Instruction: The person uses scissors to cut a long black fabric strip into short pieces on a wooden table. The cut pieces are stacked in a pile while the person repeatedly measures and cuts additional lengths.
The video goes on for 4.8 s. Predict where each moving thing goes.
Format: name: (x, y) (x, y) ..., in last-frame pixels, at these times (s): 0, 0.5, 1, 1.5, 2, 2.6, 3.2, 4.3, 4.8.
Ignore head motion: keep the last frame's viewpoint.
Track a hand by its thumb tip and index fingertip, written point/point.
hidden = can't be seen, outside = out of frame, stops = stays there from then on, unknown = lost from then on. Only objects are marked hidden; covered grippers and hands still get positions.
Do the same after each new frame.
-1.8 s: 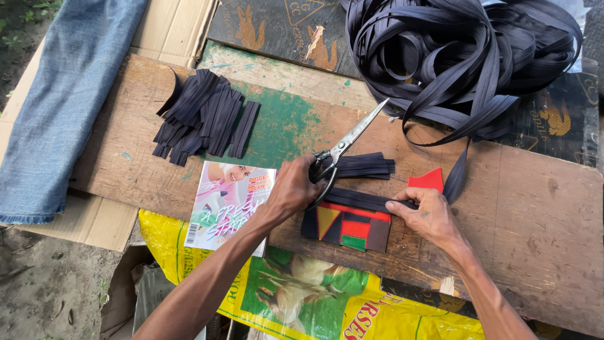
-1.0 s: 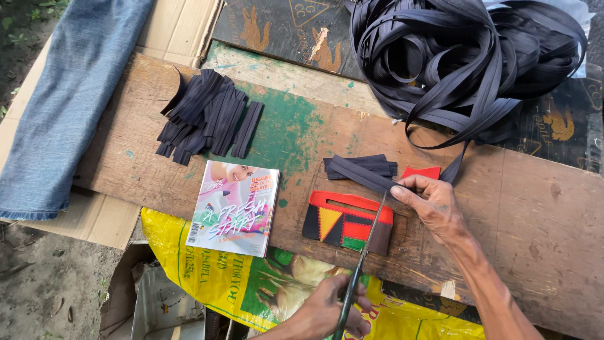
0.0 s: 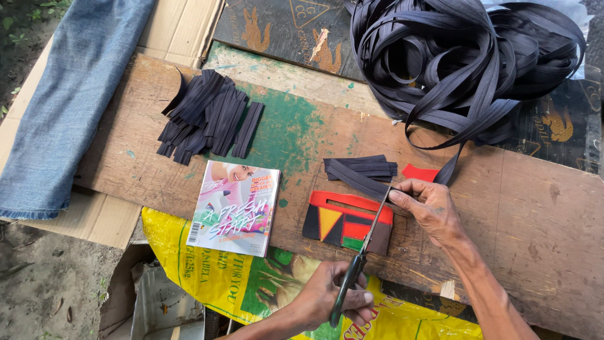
black-handled scissors: (362, 251) (349, 245) (337, 207) (381, 155) (342, 148) (345, 152) (347, 155) (363, 251) (364, 250)
long black fabric strip: (447, 170) (446, 199) (462, 178) (437, 166) (433, 167) (440, 179) (440, 181) (439, 175) (439, 175)
left hand: (367, 292)/(362, 285) (351, 290)/(344, 288) (348, 249)/(338, 242) (370, 205)/(356, 189) (325, 179)/(319, 169) (329, 185)/(318, 169) (329, 186)/(317, 172) (361, 306)/(362, 282) (365, 294)/(363, 281)
right hand: (394, 197)/(390, 193) (458, 183)/(452, 171) (421, 232)/(422, 229) (401, 214)/(395, 210) (388, 217)/(392, 217) (393, 208)/(396, 204) (392, 209)/(396, 204) (396, 197)/(394, 191) (395, 198)/(392, 192)

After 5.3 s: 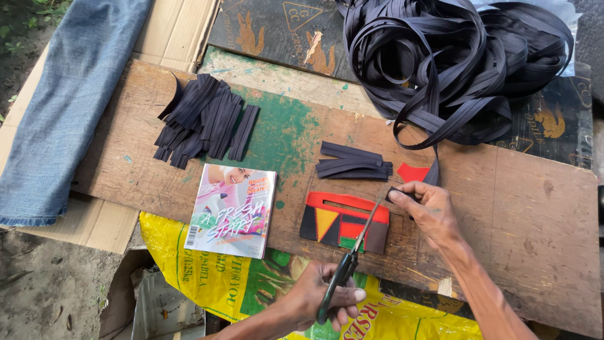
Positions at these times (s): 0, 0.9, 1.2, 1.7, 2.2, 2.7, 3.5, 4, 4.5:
black-handled scissors: (355, 250) (331, 145) (333, 149) (336, 150) (324, 136) (352, 262) (360, 252) (385, 157) (332, 143)
long black fabric strip: (433, 172) (425, 171) (425, 171) (425, 172) (426, 166) (424, 161) (421, 161) (425, 161) (437, 173)
left hand: (363, 288)/(352, 288) (318, 184)/(315, 173) (317, 183)/(313, 173) (318, 184)/(315, 176) (320, 170)/(315, 166) (352, 322)/(353, 293) (364, 291)/(358, 286) (389, 206)/(372, 195) (327, 188)/(316, 175)
right hand: (392, 200)/(392, 193) (388, 206)/(392, 203) (389, 205)/(392, 205) (388, 205)/(391, 204) (387, 198)/(388, 199) (390, 192)/(389, 192) (389, 197)/(387, 197) (397, 217)/(398, 202) (398, 209)/(401, 205)

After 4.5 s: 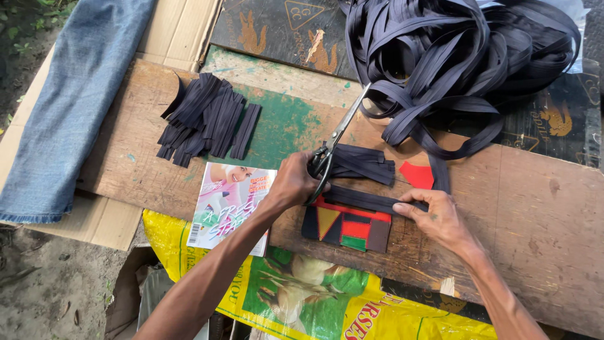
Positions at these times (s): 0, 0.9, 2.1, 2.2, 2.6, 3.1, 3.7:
black-handled scissors: (333, 142) (336, 149) (301, 126) (298, 156) (355, 258) (362, 250) (361, 248)
left hand: (327, 187)/(317, 174) (323, 182)/(317, 173) (315, 169)/(307, 166) (315, 211)/(313, 196) (354, 318)/(357, 291) (361, 299)/(363, 278) (367, 285)/(356, 284)
right hand: (399, 209)/(402, 205) (392, 205)/(394, 203) (389, 198)/(391, 194) (388, 196)/(389, 191) (391, 196)/(390, 191) (391, 196)/(388, 190) (392, 205)/(392, 195)

